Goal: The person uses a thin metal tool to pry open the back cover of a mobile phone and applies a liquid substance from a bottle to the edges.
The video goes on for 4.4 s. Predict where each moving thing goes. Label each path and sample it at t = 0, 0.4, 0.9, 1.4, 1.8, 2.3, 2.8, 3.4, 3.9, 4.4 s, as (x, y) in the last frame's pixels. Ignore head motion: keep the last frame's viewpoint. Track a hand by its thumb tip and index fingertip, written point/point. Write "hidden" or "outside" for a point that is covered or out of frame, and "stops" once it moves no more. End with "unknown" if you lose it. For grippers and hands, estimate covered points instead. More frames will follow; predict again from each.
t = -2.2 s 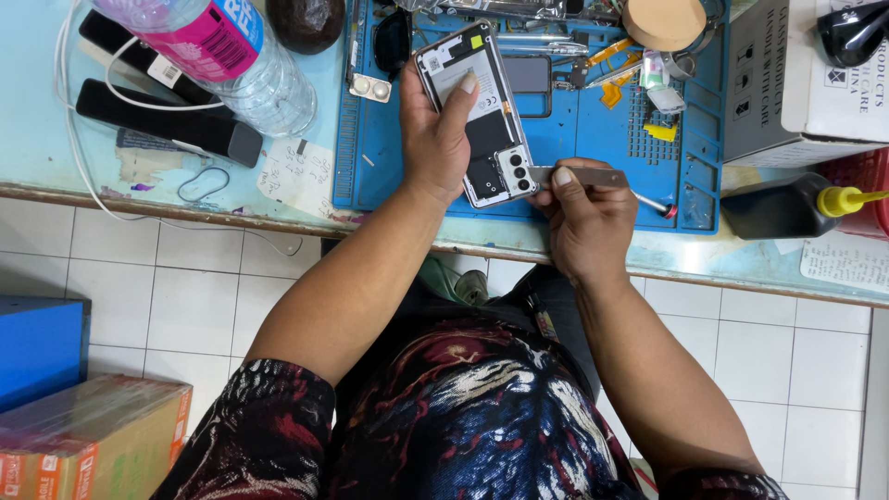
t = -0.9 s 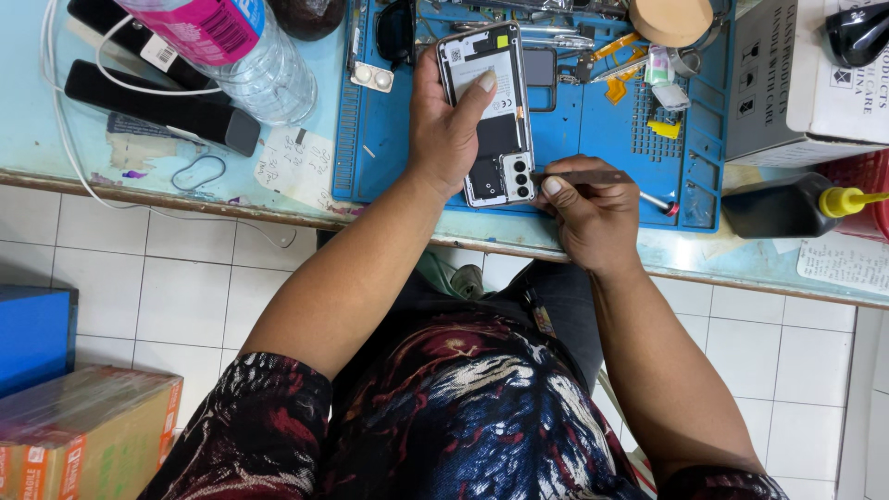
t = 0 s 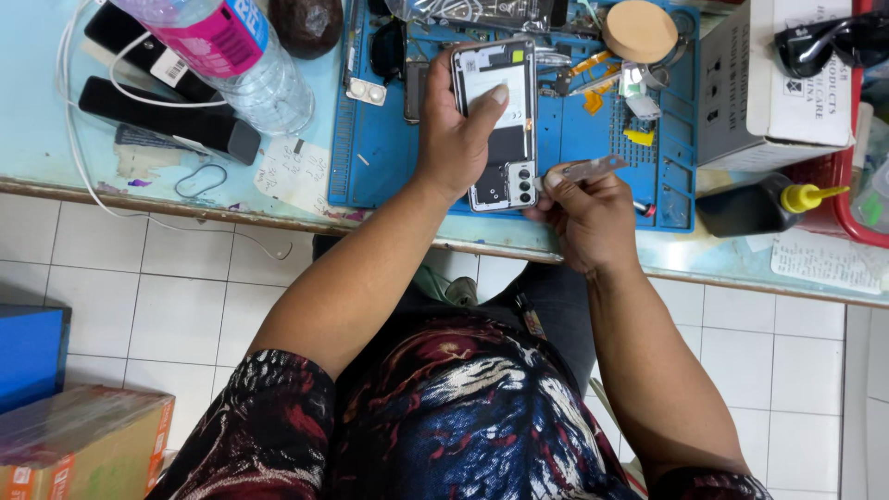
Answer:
smartphone with exposed back: (496, 125) (519, 132) (514, 141) (514, 143) (516, 133) (527, 126) (528, 133) (521, 174) (512, 137) (506, 148)
thin flat metal pry tool: (581, 172) (594, 183) (600, 191) (595, 200) (597, 177) (609, 157) (601, 138) (682, 155) (671, 161) (649, 156)
left hand: (500, 93)/(479, 48) (526, 108)/(506, 57) (521, 107)/(501, 63) (522, 110)/(504, 66) (518, 107)/(491, 47) (515, 177)/(511, 39) (510, 184)/(562, 78) (535, 199)/(538, 149) (538, 109)/(516, 111) (530, 193)/(513, 117)
right hand: (554, 176)/(550, 177) (569, 187)/(567, 187) (565, 199)/(565, 194) (560, 207)/(563, 202) (570, 185)/(566, 182) (574, 172)/(574, 169) (574, 163)/(572, 156) (660, 149)/(666, 146) (641, 158)/(645, 154) (615, 153)/(624, 147)

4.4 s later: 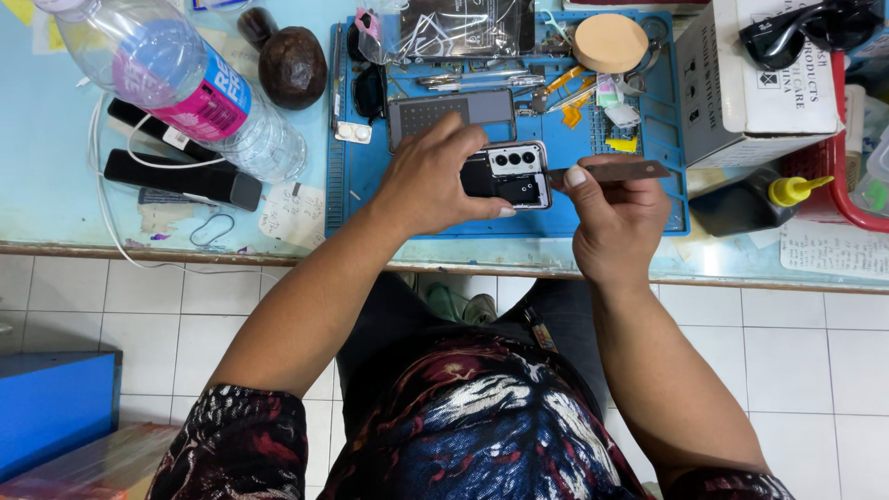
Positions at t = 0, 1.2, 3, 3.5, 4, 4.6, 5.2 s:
smartphone with exposed back: (478, 176) (479, 182) (398, 231) hidden hidden (445, 207) (450, 200)
thin flat metal pry tool: (611, 172) (606, 169) (483, 210) (493, 210) (503, 209) (517, 193) (501, 181)
left hand: (506, 217)/(481, 146) (506, 219)/(481, 153) (484, 241)/(457, 199) (517, 205)/(484, 192) (503, 190)/(476, 178) (480, 182)/(462, 173) (473, 189)/(464, 182)
right hand: (577, 172)/(586, 166) (567, 168)/(577, 163) (481, 225)/(479, 217) unknown

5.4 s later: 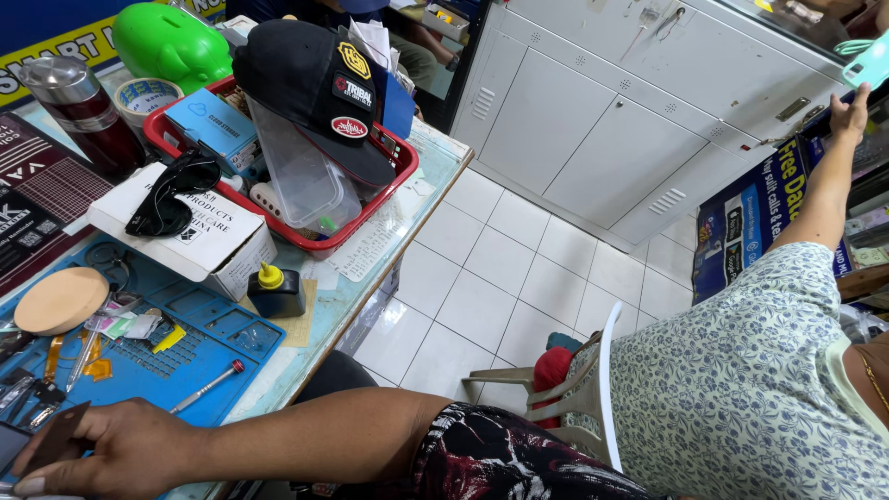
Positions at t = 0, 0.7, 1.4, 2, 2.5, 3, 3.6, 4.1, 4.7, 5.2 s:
thin flat metal pry tool: (53, 439) (70, 393) (100, 393) (76, 425) (30, 430) (7, 452) (26, 392) (29, 412) (31, 452) (122, 490)
left hand: (71, 445)/(46, 455) (11, 494)/outside (20, 499)/outside (21, 493)/outside outside outside outside outside outside outside
right hand: (27, 491)/(31, 482) (35, 441)/(37, 424) (94, 408)/(93, 408) (43, 454)/(54, 456) outside outside outside outside (26, 459)/(15, 449) (124, 492)/(117, 479)

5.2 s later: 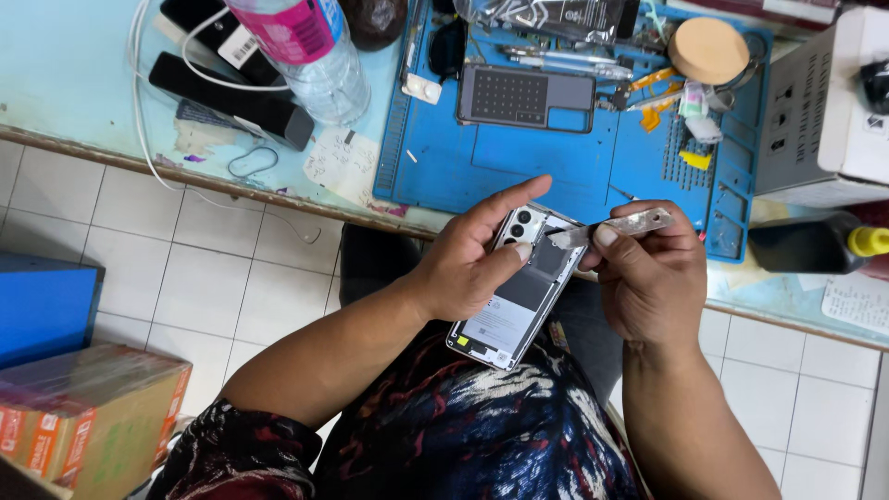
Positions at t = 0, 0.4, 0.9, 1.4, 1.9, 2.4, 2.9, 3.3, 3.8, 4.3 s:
thin flat metal pry tool: (611, 229) (604, 243) (597, 246) (592, 260) (590, 262) (587, 260) (587, 264) (581, 259) (583, 264) (584, 255)
left hand: (523, 253)/(545, 182) (533, 270)/(551, 194) (540, 267)/(540, 186) (543, 271)/(547, 204) (547, 274)/(551, 206) (546, 274)/(549, 210) (548, 277)/(555, 219) (544, 274)/(549, 214) stops
right hand: (611, 232)/(621, 221) (600, 243)/(613, 236) (595, 242)/(612, 251) (591, 253)/(606, 269) (587, 255)/(607, 275) (598, 257)/(594, 263) (595, 261)/(590, 265) (589, 258)/(587, 261) (582, 264)/(585, 264) (588, 254)/(587, 259)

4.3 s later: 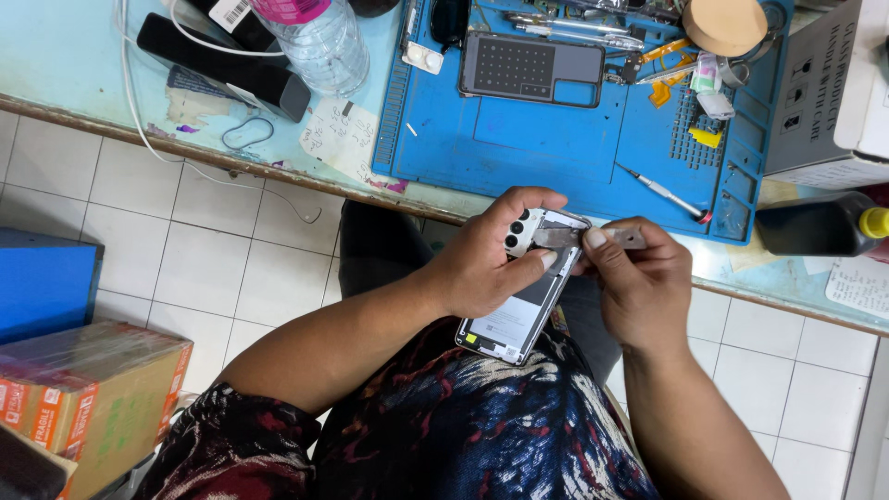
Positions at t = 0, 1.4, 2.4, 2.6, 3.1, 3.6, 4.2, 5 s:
smartphone with exposed back: (524, 285) (538, 283) (528, 312) (527, 313) (520, 304) (541, 292) (556, 310) (557, 312)
thin flat metal pry tool: (589, 239) (606, 253) (610, 285) (610, 287) (605, 271) (605, 247) (621, 258) (622, 265)
black bottle with yellow nozzle: (822, 226) (834, 225) (698, 234) (701, 240) (790, 221) (846, 234) (855, 232) (855, 232)
left hand: (545, 257)/(559, 200) (566, 257)/(582, 176) (567, 285)/(592, 201) (567, 286)/(592, 201) (552, 275)/(577, 188) (560, 260)/(563, 171) (581, 282)/(586, 189) (579, 285)/(591, 200)
right hand: (594, 238)/(592, 243) (793, 233)/(864, 235) (679, 256)/(662, 228) (682, 261)/(665, 232) (750, 247)/(798, 206) (793, 239)/(849, 256) (638, 261)/(630, 272) (630, 270)/(622, 276)

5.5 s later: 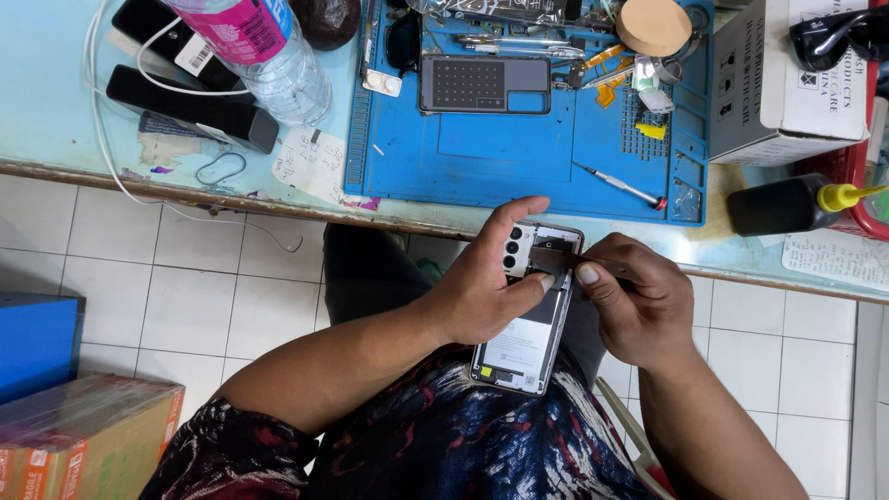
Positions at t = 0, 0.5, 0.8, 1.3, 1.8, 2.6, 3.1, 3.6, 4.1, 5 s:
thin flat metal pry tool: (583, 264) (584, 257) (575, 261) (572, 281) (576, 270) (573, 274) (574, 275) (586, 268) (585, 270) (588, 261)
right hand: (583, 267)/(581, 272) (603, 251)/(592, 270) (588, 260)/(574, 275) (595, 283)/(584, 304) (596, 271)/(587, 289) (583, 275)/(580, 282) (582, 275)/(577, 284) (603, 268)/(598, 276) (616, 264)/(607, 272) (606, 257)/(607, 266)

